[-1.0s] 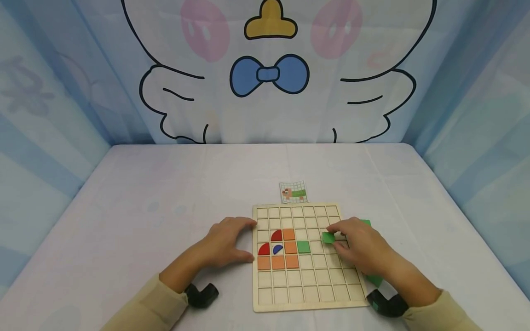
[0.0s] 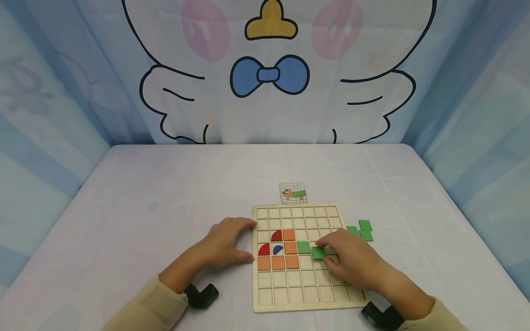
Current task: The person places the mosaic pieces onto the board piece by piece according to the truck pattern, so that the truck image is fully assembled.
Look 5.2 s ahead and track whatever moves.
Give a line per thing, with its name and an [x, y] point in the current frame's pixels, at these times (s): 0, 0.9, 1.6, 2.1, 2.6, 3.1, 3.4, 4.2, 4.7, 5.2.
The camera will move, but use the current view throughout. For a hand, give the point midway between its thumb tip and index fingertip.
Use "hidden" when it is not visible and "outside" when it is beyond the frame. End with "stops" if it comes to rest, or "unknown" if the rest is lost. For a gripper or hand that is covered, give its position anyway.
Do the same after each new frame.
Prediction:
green square tile: [318, 253] [310, 260] [308, 261] stops
right hand: [320, 249] [312, 256] [310, 258] [308, 260] [308, 259] [307, 261] [313, 251] [352, 224] [362, 222] [359, 221]

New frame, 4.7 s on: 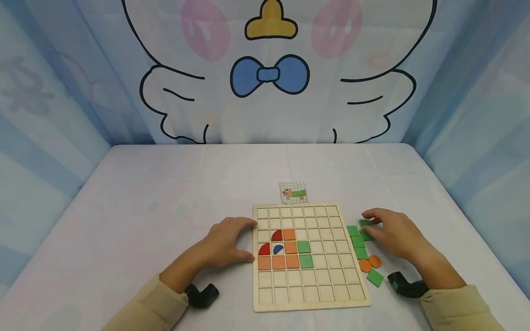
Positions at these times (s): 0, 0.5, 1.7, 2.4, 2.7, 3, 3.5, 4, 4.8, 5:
green square tile: [365, 223] [361, 222] [359, 220] [360, 219] [360, 218] [354, 220] [339, 235] [330, 249] [323, 260] [323, 261]
right hand: [362, 221] [359, 220] [359, 219] [362, 219] [362, 218] [357, 220] [342, 234] [332, 246] [325, 257] [324, 258]

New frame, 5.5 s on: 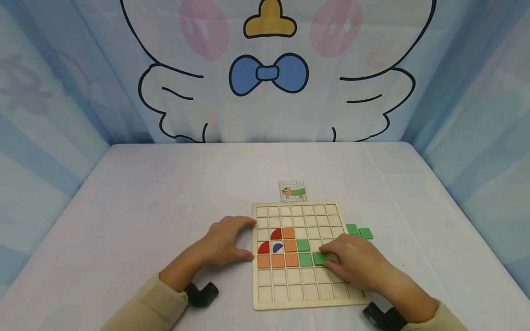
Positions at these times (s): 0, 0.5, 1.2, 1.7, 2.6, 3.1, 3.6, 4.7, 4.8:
right hand: [321, 255] [320, 255] [344, 231] [353, 228] [351, 225] stops

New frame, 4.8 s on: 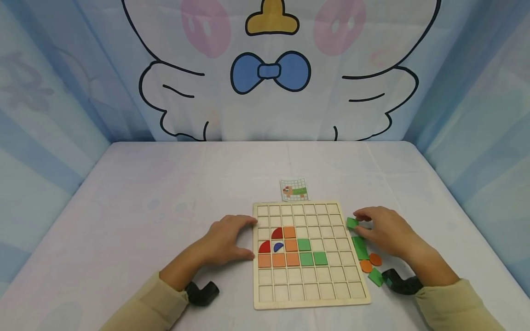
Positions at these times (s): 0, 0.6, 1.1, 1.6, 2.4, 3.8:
green square tile: [352, 223] [343, 236] [338, 249] [336, 256] stops
right hand: [353, 221] [344, 235] [339, 247] [337, 254] stops

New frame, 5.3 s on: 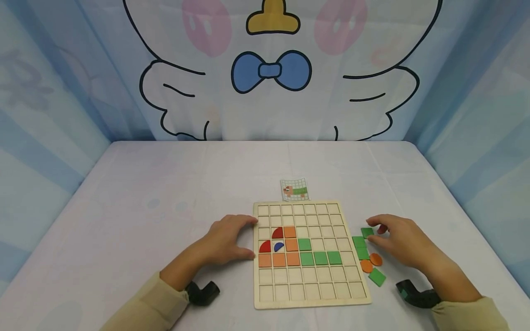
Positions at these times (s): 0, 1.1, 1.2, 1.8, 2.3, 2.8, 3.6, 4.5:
green square tile: [368, 233] [367, 227] [367, 227] [368, 226] [368, 227] [357, 239] [349, 251] [348, 256]
right hand: [367, 231] [366, 227] [366, 226] [368, 226] [367, 227] [355, 239] [347, 249] [346, 255]

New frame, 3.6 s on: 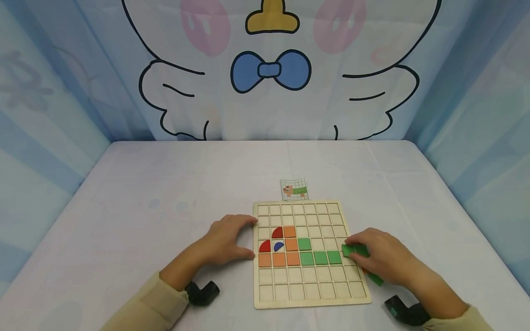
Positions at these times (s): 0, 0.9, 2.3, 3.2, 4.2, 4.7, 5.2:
green square tile: [359, 241] [359, 241] [359, 241] [359, 241] [361, 235] [361, 230] [360, 229]
right hand: [346, 249] [346, 255] [346, 253] [350, 249] [361, 238] [362, 232] [357, 230]

